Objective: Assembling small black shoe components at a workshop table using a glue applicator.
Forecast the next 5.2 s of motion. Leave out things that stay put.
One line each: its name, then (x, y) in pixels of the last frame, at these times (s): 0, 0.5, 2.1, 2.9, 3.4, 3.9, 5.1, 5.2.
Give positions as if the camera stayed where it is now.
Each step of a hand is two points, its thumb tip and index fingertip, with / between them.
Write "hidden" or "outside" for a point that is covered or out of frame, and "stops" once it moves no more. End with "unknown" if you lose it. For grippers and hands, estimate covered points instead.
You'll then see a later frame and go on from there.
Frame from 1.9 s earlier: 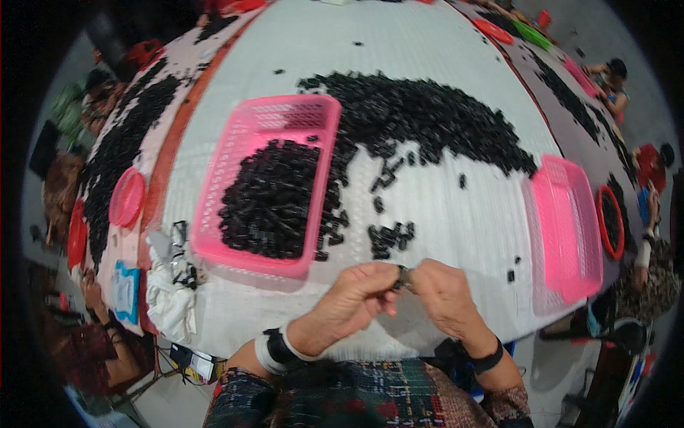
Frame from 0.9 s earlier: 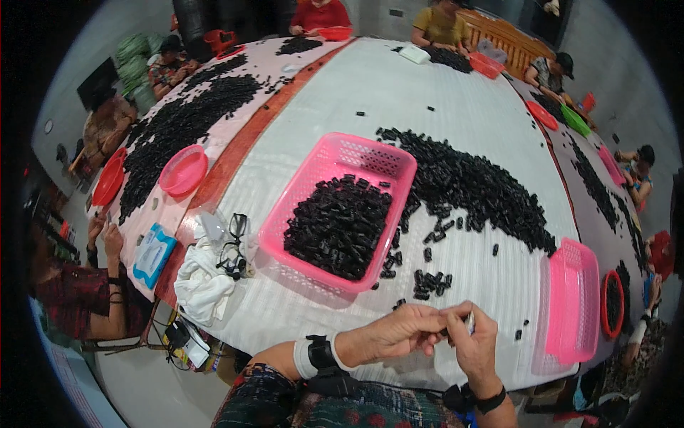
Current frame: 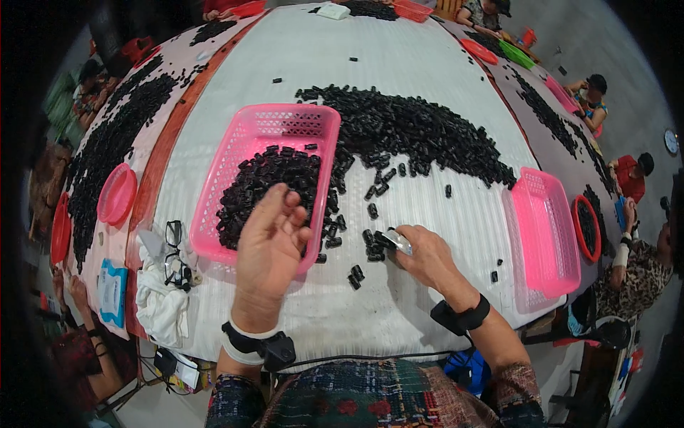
small metal blade tool with white wrapped handle: (399, 242) (398, 241) (413, 304) (413, 295) (430, 290) (413, 311) (425, 310) (422, 287)
small black plastic component: (382, 240) (386, 245) (395, 271) (396, 276) (399, 276) (395, 275) stops
left hand: (272, 198)/(283, 188) (363, 241)/(369, 240) (385, 269)/(399, 271) (390, 275)/(398, 271) (389, 274)/(404, 276) (386, 273)/(396, 276) stops
right hand: (398, 253)/(399, 239) (396, 256)/(399, 242) (394, 288)/(405, 261) (400, 298)/(403, 260) (396, 298)/(402, 262) (400, 297)/(404, 268) (399, 302)/(408, 287) (412, 287)/(412, 278)

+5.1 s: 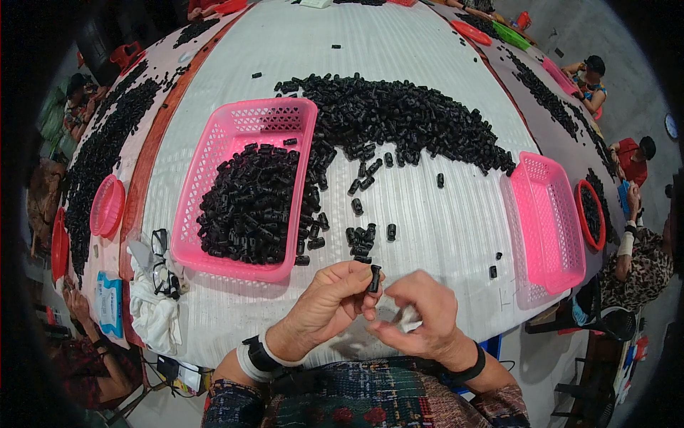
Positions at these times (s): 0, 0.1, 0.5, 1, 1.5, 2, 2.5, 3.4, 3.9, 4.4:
small metal blade tool with white wrapped handle: (409, 317) (406, 290) (384, 277) (380, 276) (394, 291) (393, 316) (412, 309) (399, 238) (415, 278) (414, 275)
small black plastic component: (374, 278) (376, 282) (378, 291) (375, 289) (375, 275) (384, 277) (363, 263) hidden hidden hidden
small black plastic component: (391, 231) (391, 231) (391, 231) (391, 231) (391, 231) (391, 231) (391, 231) (385, 266) (380, 293) (354, 261)
left hand: (363, 270)/(377, 275) (366, 272)/(377, 281) (369, 276)/(381, 283) (367, 275)/(378, 281) (366, 268)/(377, 273) (370, 266)/(384, 275) (349, 257)/(358, 263) (255, 211)/(273, 206) (367, 304)/(379, 280) (346, 254)/(360, 259)
right hand: (382, 308)/(390, 292) (395, 291)/(395, 281) (394, 272)/(392, 280) (387, 274)/(392, 280) (395, 293)/(392, 296) (392, 301)/(390, 277) (392, 284)/(393, 283) (397, 248)/(401, 232) (388, 297)/(384, 284) (373, 281)/(378, 250)

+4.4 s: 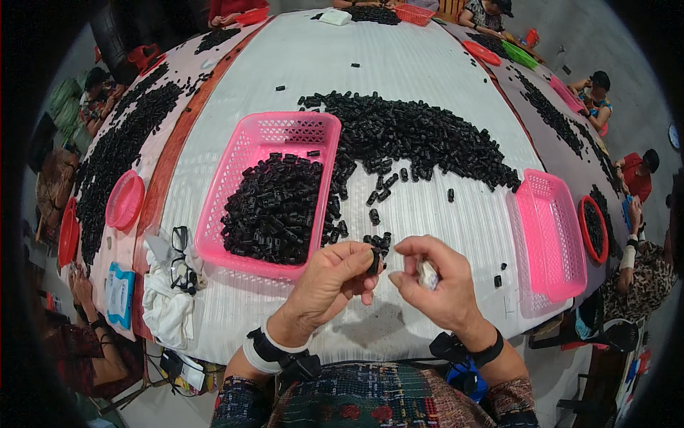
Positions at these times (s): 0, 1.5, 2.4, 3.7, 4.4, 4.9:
small metal blade tool with white wrapped handle: (427, 275) (407, 324) (399, 285) (399, 279) (413, 278) (412, 318)
small black plastic component: (374, 262) (392, 286) (395, 299) (395, 294) (396, 281) (397, 282)
left hand: (368, 254)/(379, 260) (381, 278)/(393, 278) (385, 287)/(398, 285) (387, 282)/(398, 287) (385, 272)/(397, 280) (384, 270)/(401, 280)
right hand: (391, 279)/(396, 253) (389, 303)/(400, 290) (403, 283)/(407, 286) (408, 273)/(410, 280) (408, 281)/(410, 281) (397, 301)/(404, 276)

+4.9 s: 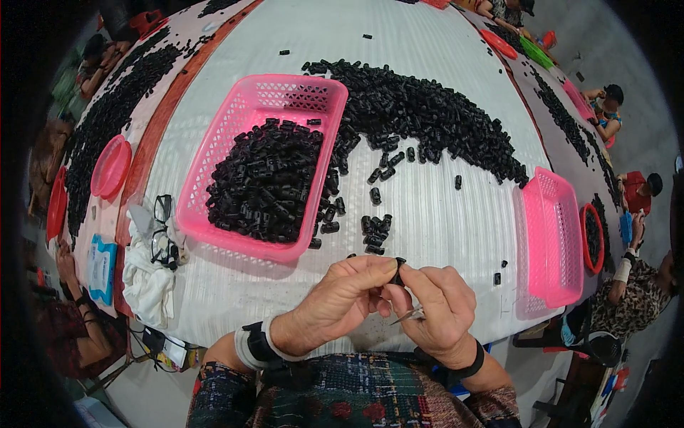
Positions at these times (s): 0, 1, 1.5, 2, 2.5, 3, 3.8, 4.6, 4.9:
small metal blade tool with white wrapped handle: (411, 315) (403, 270) (400, 267) (436, 285) (443, 295) (409, 267) (391, 272) (438, 314) (463, 259)
small black plastic component: (398, 272) (396, 285) (393, 282) (394, 274) (403, 303) (393, 273) (391, 263) (419, 308) (399, 285)
left hand: (384, 258)/(402, 271) (385, 272)/(398, 276) (383, 269)/(397, 273) (385, 263)/(397, 271) (399, 290)/(406, 295) (381, 261)/(393, 273) (380, 256)/(393, 264) (407, 308)/(412, 312) (390, 281)/(397, 284)
right hand: (396, 293)/(409, 267) (410, 268)/(412, 272) (404, 268)/(410, 272) (401, 286)/(417, 259) (402, 300)/(407, 287) (422, 264)/(411, 273) (403, 275)/(407, 280) (400, 318)/(400, 294) (427, 259)/(426, 255)

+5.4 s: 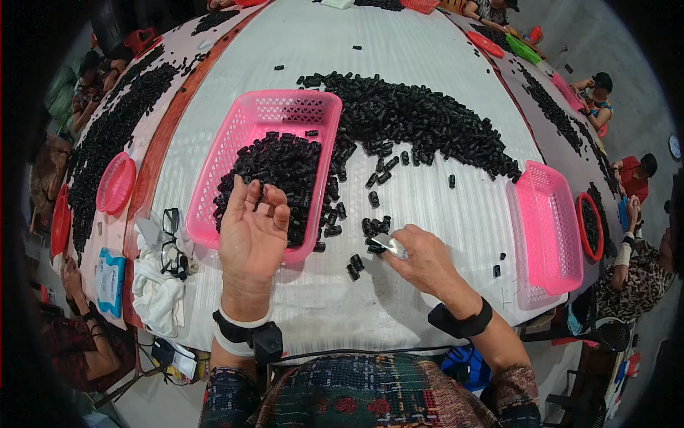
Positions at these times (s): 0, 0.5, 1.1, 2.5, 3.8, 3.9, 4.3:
small metal blade tool with white wrapped handle: (391, 246) (380, 256) (425, 259) (435, 304) (412, 313) stops
small black plastic component: (376, 249) hidden hidden (435, 295) (399, 272) stops
left hand: (235, 179)/(254, 183) (330, 210)/(341, 215) (368, 235)/(372, 237) (388, 262)/(393, 269) (388, 267)/(405, 271) stops
right hand: (388, 256)/(395, 245) (392, 268)/(396, 249) (426, 269)/(431, 253) (431, 302)/(436, 284) (404, 289)/(409, 266) (406, 289)/(409, 267) (407, 292)/(408, 272)

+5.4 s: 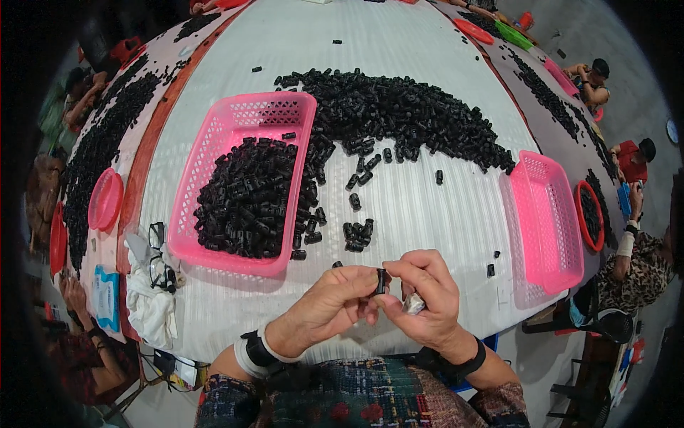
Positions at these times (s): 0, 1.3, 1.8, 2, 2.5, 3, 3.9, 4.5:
small metal blade tool with white wrapped handle: (413, 303) (398, 330) (386, 279) (381, 281) (380, 279) (384, 277) (391, 315) (391, 251)
small black plastic component: (381, 281) (376, 282) (379, 294) (377, 295) (376, 291) (377, 284) (380, 271) (244, 193)
left hand: (369, 275)/(387, 282) (367, 275)/(381, 277) (369, 283)/(383, 285) (369, 282)/(385, 284) (368, 280)/(382, 281) (368, 270)/(380, 277) (366, 267)/(382, 277) (229, 193)/(241, 193)
right hand: (380, 299)/(388, 267) (384, 313)/(387, 294) (394, 278)/(392, 281) (390, 280)/(391, 283) (388, 276)/(395, 282) (386, 285)/(392, 285) (394, 299)/(385, 273) (392, 259)/(394, 245)

